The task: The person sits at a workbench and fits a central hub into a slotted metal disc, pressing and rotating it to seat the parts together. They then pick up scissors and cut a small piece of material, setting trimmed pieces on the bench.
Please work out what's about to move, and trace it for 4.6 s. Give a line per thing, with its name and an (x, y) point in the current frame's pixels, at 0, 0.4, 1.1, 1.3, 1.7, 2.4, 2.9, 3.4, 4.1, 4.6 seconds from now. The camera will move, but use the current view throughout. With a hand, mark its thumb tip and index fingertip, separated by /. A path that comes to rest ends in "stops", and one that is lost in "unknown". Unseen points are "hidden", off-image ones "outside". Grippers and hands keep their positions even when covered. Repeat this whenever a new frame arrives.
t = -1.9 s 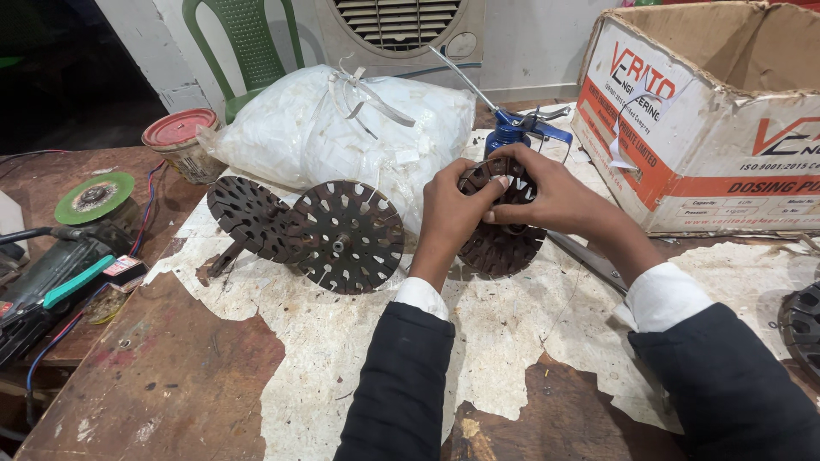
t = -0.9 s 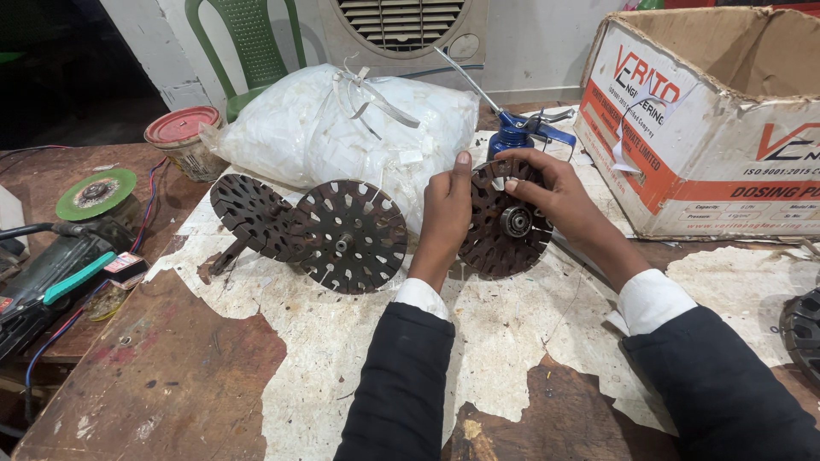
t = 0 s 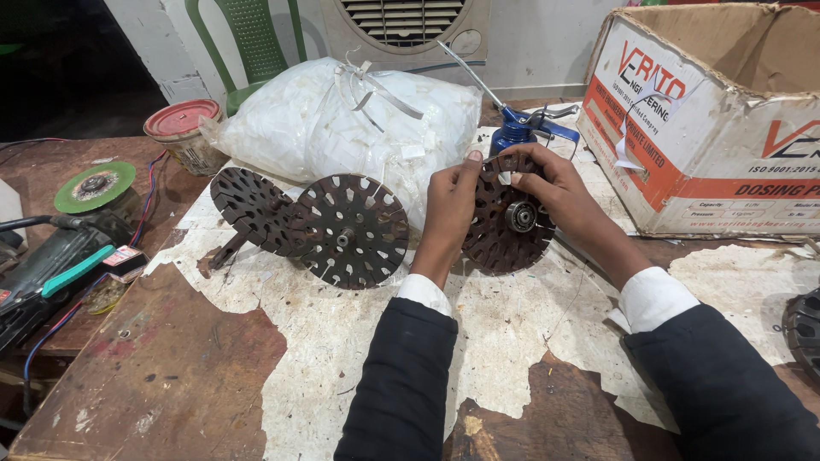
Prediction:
left hand: (475, 153)/(486, 189) (474, 157)/(493, 175) (490, 157)/(498, 179) (488, 155)/(498, 183) (487, 155)/(498, 184) (484, 159)/(496, 184) (484, 156)/(501, 178) (496, 161)/(504, 171) (464, 166)/(487, 173) (485, 186)/(488, 176)
right hand: (514, 178)/(503, 159) (513, 180)/(500, 160) (513, 181)/(502, 159) (514, 180)/(503, 160) (514, 178)/(503, 161) (505, 179)/(499, 159) (516, 168)/(502, 159) (529, 167)/(508, 160) (501, 189)/(528, 185) (510, 181)/(513, 172)

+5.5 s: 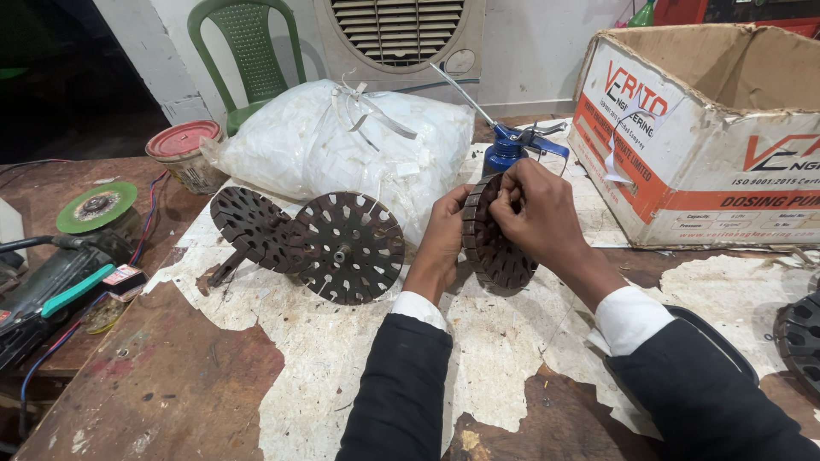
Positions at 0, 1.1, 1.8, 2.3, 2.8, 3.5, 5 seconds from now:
slotted metal stator disc with bearing hub: (500, 232) (501, 230) (500, 229) (508, 225) (511, 224) (512, 224) (516, 214)
large black-handled scissors: (647, 307) (647, 307) (647, 307) hidden hidden hidden (621, 296)
left hand: (485, 198)/(492, 193) (476, 176)/(495, 187) (477, 174)/(491, 197) (493, 185)/(504, 190) (494, 181)/(510, 187) (494, 181)/(513, 187) (481, 166)/(480, 154)
right hand: (500, 194)/(513, 188) (496, 190)/(510, 187) (502, 185)/(522, 186) (509, 180)/(533, 175) (520, 176)/(541, 182) (532, 164)/(546, 177) (583, 278)/(590, 257)

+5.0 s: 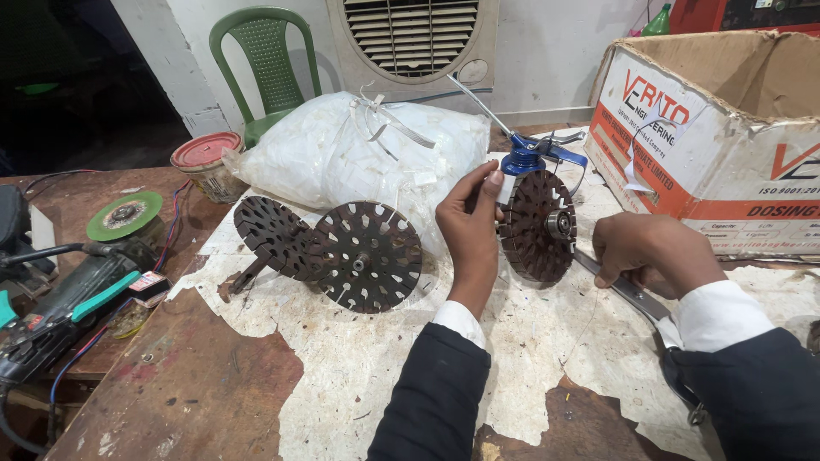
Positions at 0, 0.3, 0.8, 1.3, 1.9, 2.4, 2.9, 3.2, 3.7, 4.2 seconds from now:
small white insulation piece: (496, 177) (480, 174) (486, 174) (492, 175) (485, 174) (482, 176) (438, 200) (430, 198) hidden hidden
large black-handled scissors: (647, 307) (641, 284) (586, 216) (611, 237) (624, 218) (525, 203) (497, 249) (498, 255) (492, 254) (482, 248)
left hand: (500, 175)/(499, 164) (477, 175)/(473, 158) (483, 178)/(481, 162) (488, 177)/(488, 176) (486, 179)/(478, 171) (489, 174)/(486, 165) (446, 194)/(452, 194) (437, 190)/(448, 195) (431, 182)/(444, 191) (422, 182)/(431, 186)
right hand: (604, 288)/(611, 267) (606, 231)/(632, 216) (561, 179)/(557, 169) (594, 236)/(622, 244) (599, 223)/(630, 218) (516, 208)/(516, 188) (506, 260)/(542, 234) (536, 301)/(563, 280) (520, 291)/(534, 299) (558, 282)/(495, 244)

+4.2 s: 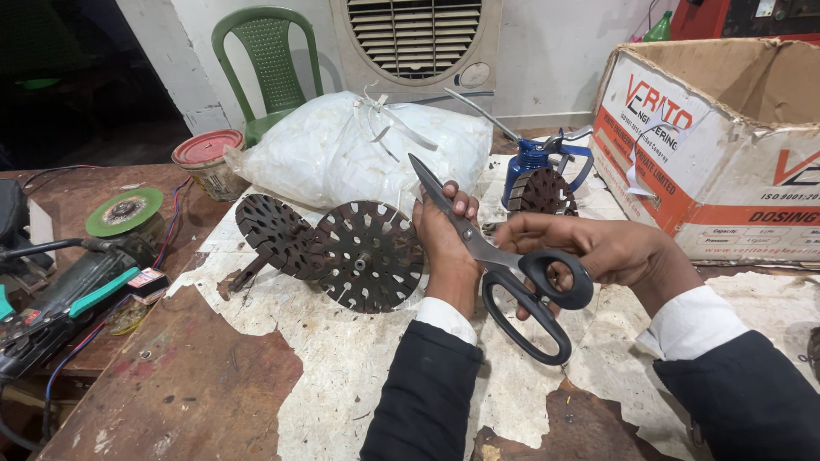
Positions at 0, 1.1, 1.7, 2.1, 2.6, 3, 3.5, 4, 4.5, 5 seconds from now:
small white insulation piece: hidden (460, 177) (468, 177) (458, 176) (446, 175) (436, 187) (439, 182) (444, 172) (436, 173) (437, 175)
large black-handled scissors: (484, 250) (516, 150) (492, 169) (469, 186) (493, 190) (489, 228) (495, 229) (498, 221) stops
thin white plastic strip: (401, 125) (420, 84) (415, 54) (408, 88) (397, 134) stops
left hand: (424, 184)/(433, 188) (449, 172)/(458, 168) (458, 175)/(466, 174) (459, 180)/(458, 170) (453, 179)/(450, 177) (445, 180)/(447, 175) (433, 180)/(444, 171) (436, 172)/(451, 166) (431, 176)/(440, 166) (433, 176)/(443, 170)
right hand: (560, 284)/(497, 246) (532, 203)/(554, 145) (498, 191)/(487, 170) (499, 211)/(455, 207) (548, 175)/(470, 223) (548, 199)/(476, 266) (551, 208)/(483, 261) (559, 203)/(485, 255) (570, 203)/(483, 253) (582, 197)/(487, 253)

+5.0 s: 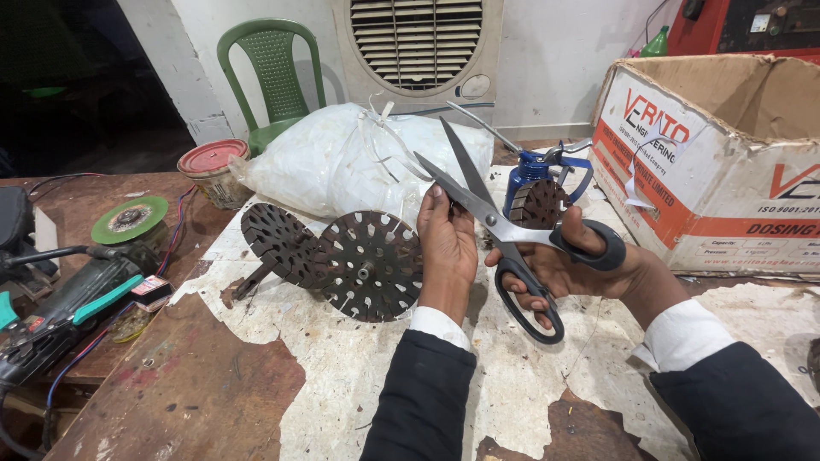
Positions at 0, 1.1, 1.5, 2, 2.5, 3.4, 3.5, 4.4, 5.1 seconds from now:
large black-handled scissors: (504, 230) (499, 232) (495, 235) (490, 237) (489, 234) (485, 230) stops
left hand: (435, 186)/(445, 180) (452, 184)/(458, 180) (449, 186)/(459, 182) (443, 187)/(457, 187) (444, 186)/(461, 188) (440, 181)/(459, 186) (439, 181)/(459, 186) (443, 180)/(462, 192) (445, 179)/(464, 189)
right hand: (583, 208)/(489, 263) (566, 213)/(485, 262) (552, 217)/(480, 264) (548, 216)/(471, 265) (556, 207)/(475, 269) (566, 208)/(466, 262) stops

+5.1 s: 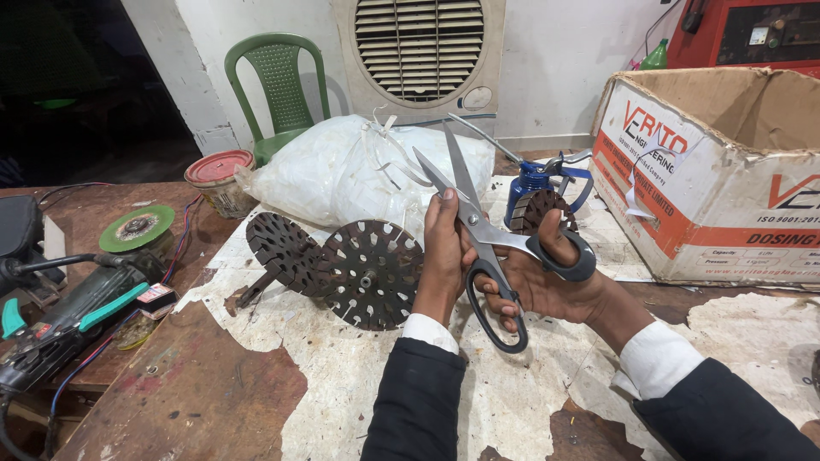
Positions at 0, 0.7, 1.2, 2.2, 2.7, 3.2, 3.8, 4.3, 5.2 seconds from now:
large black-handled scissors: (486, 233) (485, 231) (486, 231) (496, 210) (479, 235) stops
left hand: (445, 188)/(464, 198) (451, 187)/(464, 199) (447, 190)/(463, 199) (454, 193)/(457, 190) (456, 192)/(449, 183) stops
right hand: (565, 212)/(469, 265) (565, 206)/(473, 261) (569, 205)/(468, 261) (582, 196)/(471, 233) (558, 220)/(467, 265) (563, 221)/(469, 263) (556, 221)/(470, 264) (558, 219)/(469, 264) (563, 218)/(469, 267)

